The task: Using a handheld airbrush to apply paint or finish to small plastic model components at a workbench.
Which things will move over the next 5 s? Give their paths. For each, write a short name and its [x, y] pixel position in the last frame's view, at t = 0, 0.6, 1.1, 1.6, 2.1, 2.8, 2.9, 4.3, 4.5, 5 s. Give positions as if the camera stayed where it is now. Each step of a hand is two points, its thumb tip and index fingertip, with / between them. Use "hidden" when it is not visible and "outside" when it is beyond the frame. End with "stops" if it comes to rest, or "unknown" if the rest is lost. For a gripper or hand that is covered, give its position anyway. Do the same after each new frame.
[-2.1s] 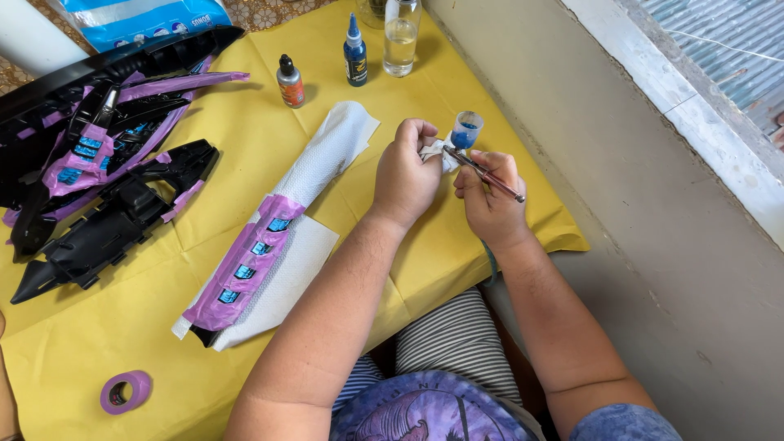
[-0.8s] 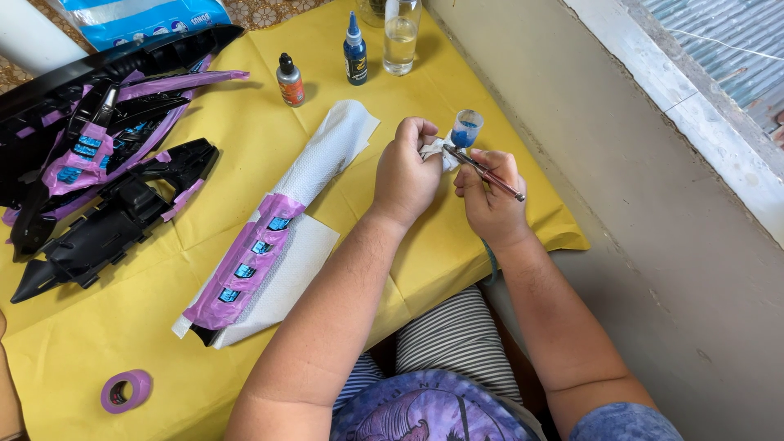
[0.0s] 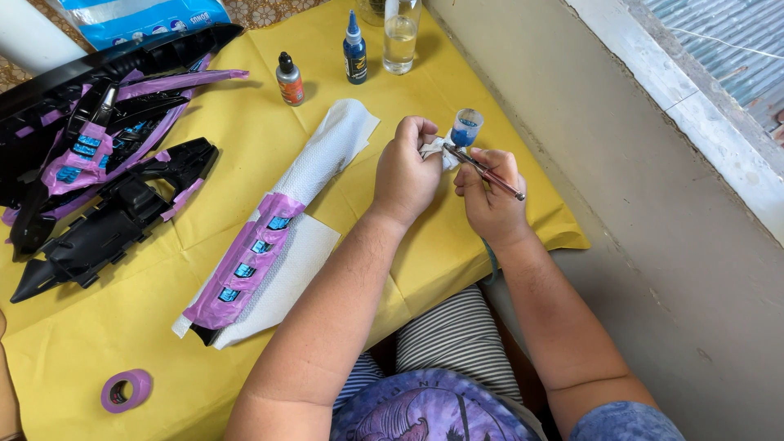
airbrush with blue paint cup: [477, 167] [476, 166] [487, 186] [496, 208] [509, 216] [490, 160] [481, 162] stops
left hand: [432, 153]/[431, 134] [434, 153]/[430, 134] [430, 145]/[427, 128] [433, 144]/[432, 131] [424, 139]/[427, 127] [424, 147]/[428, 139] stops
right hand: [467, 166]/[471, 157] [466, 165]/[470, 156] [468, 187]/[464, 180] [476, 204]/[466, 204] [503, 219]/[484, 225] [480, 161]/[486, 147] [472, 162]/[476, 150] stops

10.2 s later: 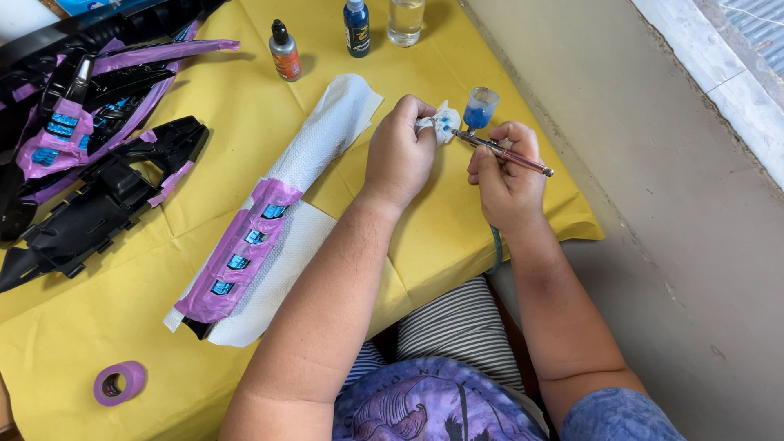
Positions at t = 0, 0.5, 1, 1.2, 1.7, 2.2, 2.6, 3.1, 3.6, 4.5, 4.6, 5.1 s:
airbrush with blue paint cup: [495, 148] [495, 148] [503, 145] [502, 146] [500, 147] [498, 146] [500, 147] [505, 183] [499, 243] [504, 232] [509, 224] [513, 212]
left hand: [426, 125]/[430, 117] [427, 125]/[431, 117] [428, 126]/[435, 114] [427, 126]/[435, 115] [427, 125]/[435, 115] [427, 126]/[436, 115] [426, 125]/[436, 115] [424, 122]/[432, 113] [429, 123]/[437, 113] [429, 120]/[438, 100] [431, 118]/[441, 97] [433, 123]/[434, 113]
right hand: [484, 148]/[492, 139] [484, 148]/[492, 139] [493, 144]/[498, 129] [491, 145]/[499, 134] [489, 146]/[497, 137] [487, 146]/[497, 138] [488, 145]/[497, 137] [484, 181]/[484, 176] [480, 233]/[472, 237] [486, 236]/[472, 238] [486, 231]/[477, 228] [499, 220]/[487, 219]

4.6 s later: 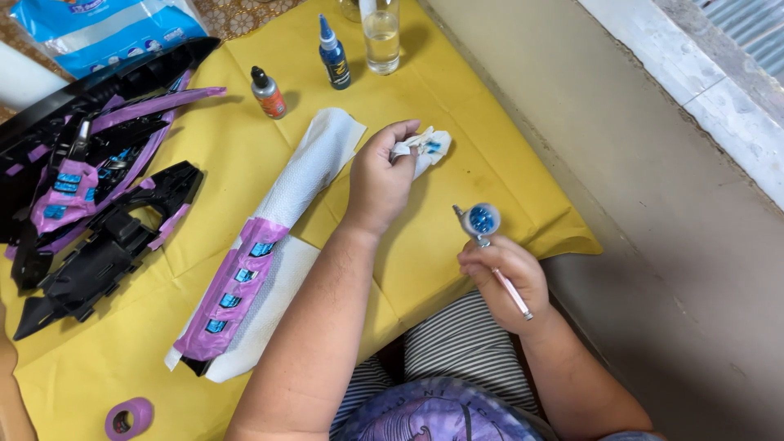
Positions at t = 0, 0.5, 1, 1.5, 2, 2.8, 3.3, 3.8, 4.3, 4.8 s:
airbrush with blue paint cup: [489, 254] [493, 241] [488, 177] [479, 169] stops
left hand: [410, 148]/[418, 127] [412, 153]/[413, 142] stops
right hand: [467, 261]/[457, 259] [479, 250]/[467, 249] [480, 174]/[487, 157] [468, 168]/[470, 158] [470, 168]/[477, 160] [471, 169]/[479, 161] [468, 172]/[475, 165] stops

